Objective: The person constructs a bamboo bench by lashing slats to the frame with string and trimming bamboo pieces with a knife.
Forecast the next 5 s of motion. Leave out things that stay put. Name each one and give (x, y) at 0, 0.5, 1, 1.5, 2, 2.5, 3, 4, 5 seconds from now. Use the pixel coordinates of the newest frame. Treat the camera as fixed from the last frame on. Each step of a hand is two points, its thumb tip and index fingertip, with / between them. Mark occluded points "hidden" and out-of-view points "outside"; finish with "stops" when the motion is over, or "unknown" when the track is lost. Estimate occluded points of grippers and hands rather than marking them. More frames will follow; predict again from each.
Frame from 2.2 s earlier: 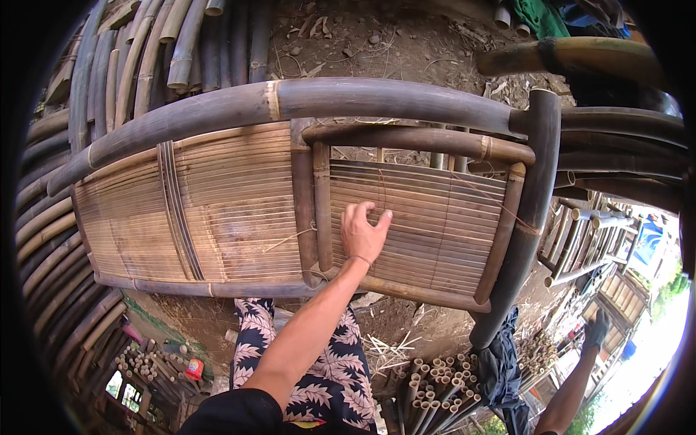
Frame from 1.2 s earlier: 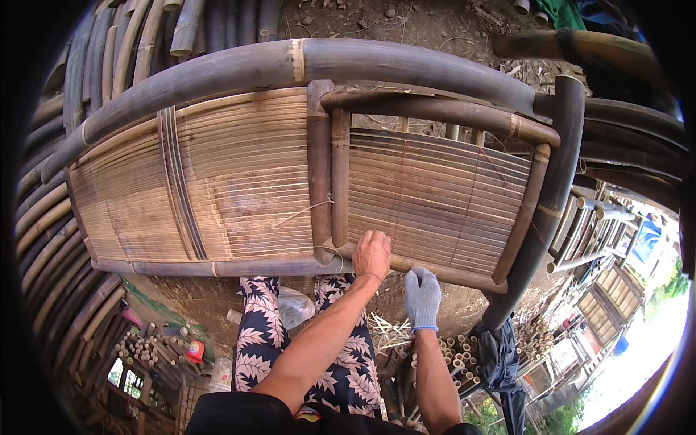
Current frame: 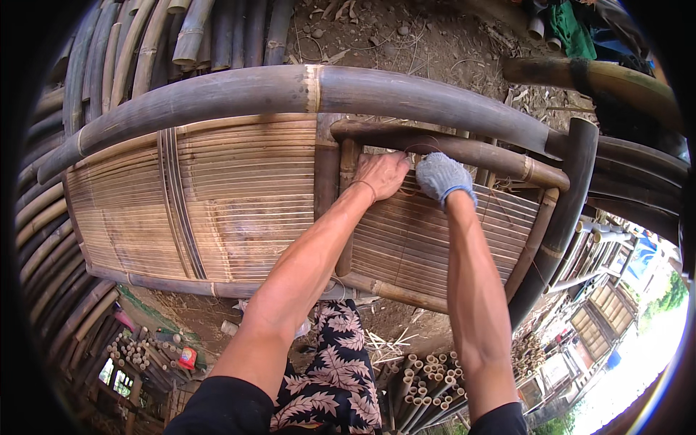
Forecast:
dark bamboo slat: (182, 207) (182, 207) (182, 207) (182, 207) (182, 207) (182, 207) (168, 167) (520, 224) (434, 187)
thin orange string: (419, 150) (409, 143) (461, 234) (432, 182) (420, 208) (418, 225) hidden hidden (451, 199)
left hand: (401, 159)/(393, 165) (400, 157)/(395, 162) (425, 196)/(437, 178) (423, 248)/(431, 225) (417, 198)/(395, 160) (370, 178)/(352, 159) (183, 189)/(175, 185) (514, 230)/(479, 208) (465, 188)/(453, 179)
right hand: (419, 169)/(422, 170) (419, 174)/(423, 160) (539, 365)/(530, 362) (492, 180)/(488, 182) (440, 253)/(442, 257) (486, 278)/(478, 275) (410, 366)/(409, 371) (405, 346)/(403, 350) (495, 161)/(495, 160)

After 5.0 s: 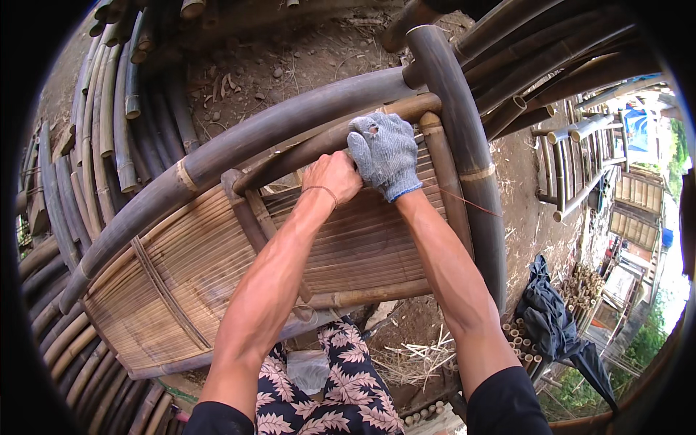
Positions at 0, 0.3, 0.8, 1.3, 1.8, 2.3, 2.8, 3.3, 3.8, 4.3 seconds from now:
dark bamboo slat: (294, 191) (286, 193) (323, 169) stops
thin orange string: (457, 197) (457, 197) (457, 197) (457, 197) (427, 117) (386, 137) (380, 150) (369, 146) (403, 190) (383, 141)
left hand: (355, 173)/(346, 172) (353, 166)/(349, 164) (331, 201)/(324, 168) (404, 357)/(404, 344) (343, 159)/(344, 151) (365, 161)/(365, 161) (363, 160)/(363, 154) (356, 156)/(362, 154) (464, 268)/(464, 256) (355, 158)/(352, 159)
right hand: (352, 135)/(360, 133) (351, 129)/(359, 129) (441, 186)/(445, 172) (516, 258)/(518, 230) (491, 121)/(492, 117) (376, 147)/(385, 152) (375, 157)/(385, 155) (371, 181)/(371, 168) (569, 203)/(541, 215) (492, 81)/(455, 96)

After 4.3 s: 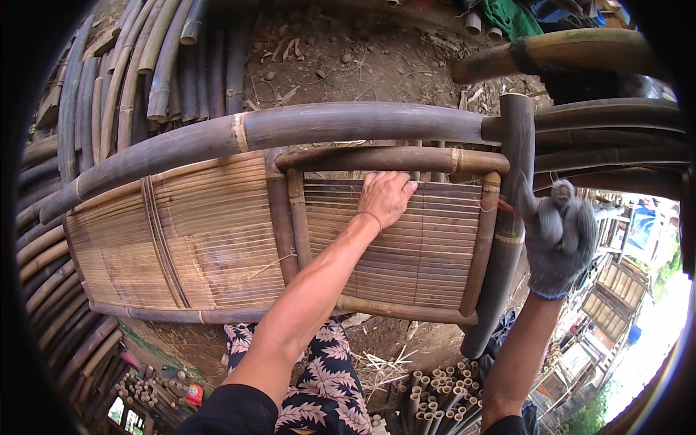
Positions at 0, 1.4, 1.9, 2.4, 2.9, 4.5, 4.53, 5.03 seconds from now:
thin orange string: (353, 192) (351, 197) (345, 193) (295, 229) (314, 208) (362, 187) (361, 186) (366, 183)
thin orange string: (478, 200) (466, 187) stops
left hand: (412, 182)/(406, 180) (359, 213)/(354, 214) (358, 196)/(352, 200) (251, 309)/(253, 308) (337, 237)/(337, 245) (366, 204)/(355, 180) stops
right hand: (571, 192)/(545, 192) (434, 266)/(440, 244) (395, 215)/(396, 195) (275, 315)/(273, 280) (344, 242)/(354, 215) (364, 205)/(369, 185) (364, 206)/(369, 184) (384, 181)/(390, 178)

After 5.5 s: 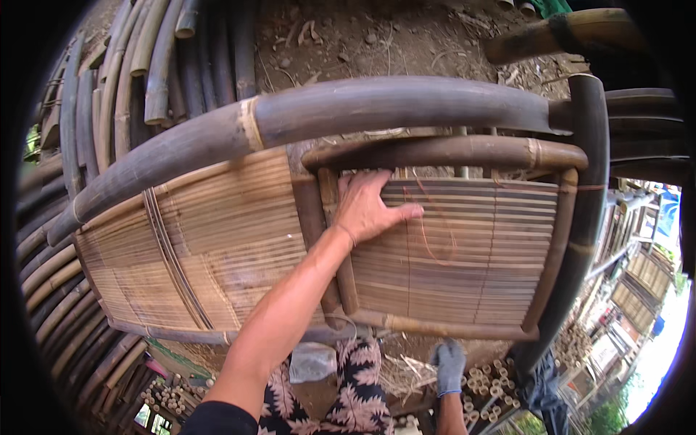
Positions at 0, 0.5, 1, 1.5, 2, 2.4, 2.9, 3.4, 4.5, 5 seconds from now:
thin orange string: (437, 234) (437, 234) (437, 234) (437, 234) (437, 234) (437, 234) (420, 201) (356, 147) (360, 187) (362, 157)
left hand: (419, 220)/(391, 177) (393, 225)/(366, 183) (385, 207)/(358, 167) (351, 189)/(353, 173) (357, 183)/(363, 161) (367, 195)/(377, 173) (401, 246)/(393, 238) (318, 169)/(319, 166) (354, 178)/(362, 166) (353, 182)/(349, 181)
right hand: (443, 345)/(438, 344) (429, 287)/(430, 286) (421, 277)/(422, 275) (418, 274)/(419, 271) (417, 273)/(418, 270) (416, 273)/(417, 270) (416, 273)/(417, 271) (413, 273)/(415, 270) (413, 274)/(415, 270) (422, 280)/(424, 276)

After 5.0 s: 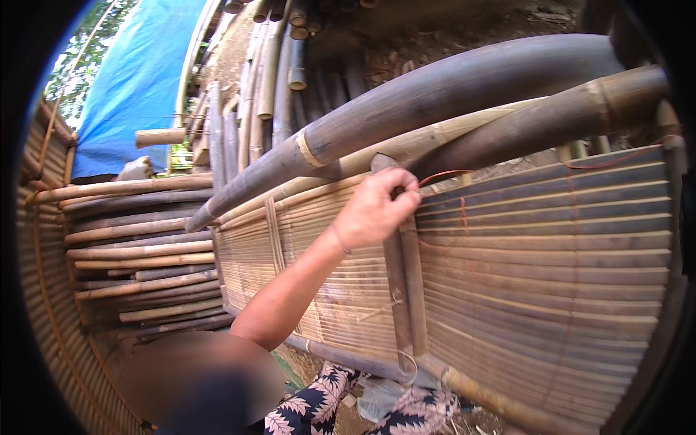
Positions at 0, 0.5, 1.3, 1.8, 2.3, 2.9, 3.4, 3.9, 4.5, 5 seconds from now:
dark bamboo slat: (277, 239) (277, 239) (277, 239) (277, 239) (277, 239) (277, 239) (279, 233) (258, 276) (486, 111) (552, 136)
thin orange string: (440, 176) (458, 222) (381, 312) (378, 138) (469, 235) (562, 263) (513, 235) (458, 207) stops
left hand: (415, 198)/(413, 198) (429, 201)/(422, 210) outside (483, 226)/(470, 187) (499, 231)/(480, 191) (481, 223)/(463, 195) (298, 260)/(288, 255) (293, 303)/(297, 286) (592, 166)/(541, 177) (572, 162)/(537, 174)
right hand: (522, 339)/(529, 335) (484, 308)/(502, 262) (598, 194)/(563, 234) unknown

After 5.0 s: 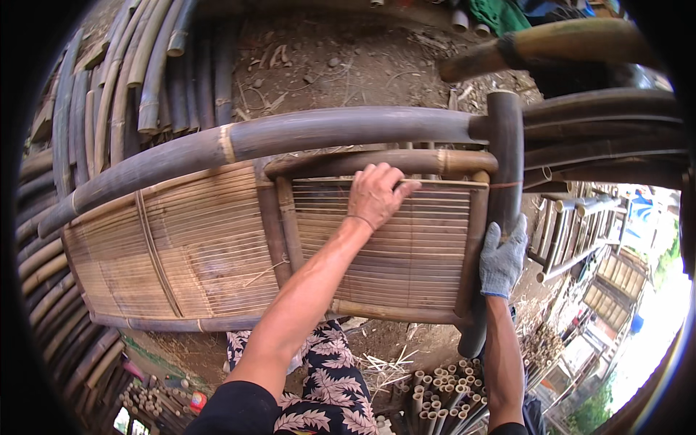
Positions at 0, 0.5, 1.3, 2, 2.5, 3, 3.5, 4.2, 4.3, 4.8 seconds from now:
dark bamboo slat: (419, 182) (335, 310) (381, 365) (406, 390) (395, 391) (395, 393) (381, 397) (358, 403) (351, 409) (334, 412)
long knife with wooden handle: hidden hidden (371, 361) (364, 362) (393, 390) (392, 388) (379, 376) (351, 361) (346, 360) (378, 423)
left hand: (422, 187)/(397, 184) (391, 368)/(379, 358) (402, 354)/(402, 349) (397, 370)/(405, 372) (383, 376)/(390, 379) (384, 379)/(391, 380) (412, 376)/(420, 368) (341, 401)/(334, 412) (326, 414)/(319, 427) (275, 434)/(278, 418)
right hand: (494, 227)/(525, 216) (391, 367)/(409, 356) (337, 371)/(336, 369) (346, 361)/(347, 358) (369, 397)/(371, 392) (368, 395)/(369, 390) (367, 377)/(365, 374) (337, 375)/(337, 375) (335, 378)/(333, 378) (371, 426)/(370, 426)

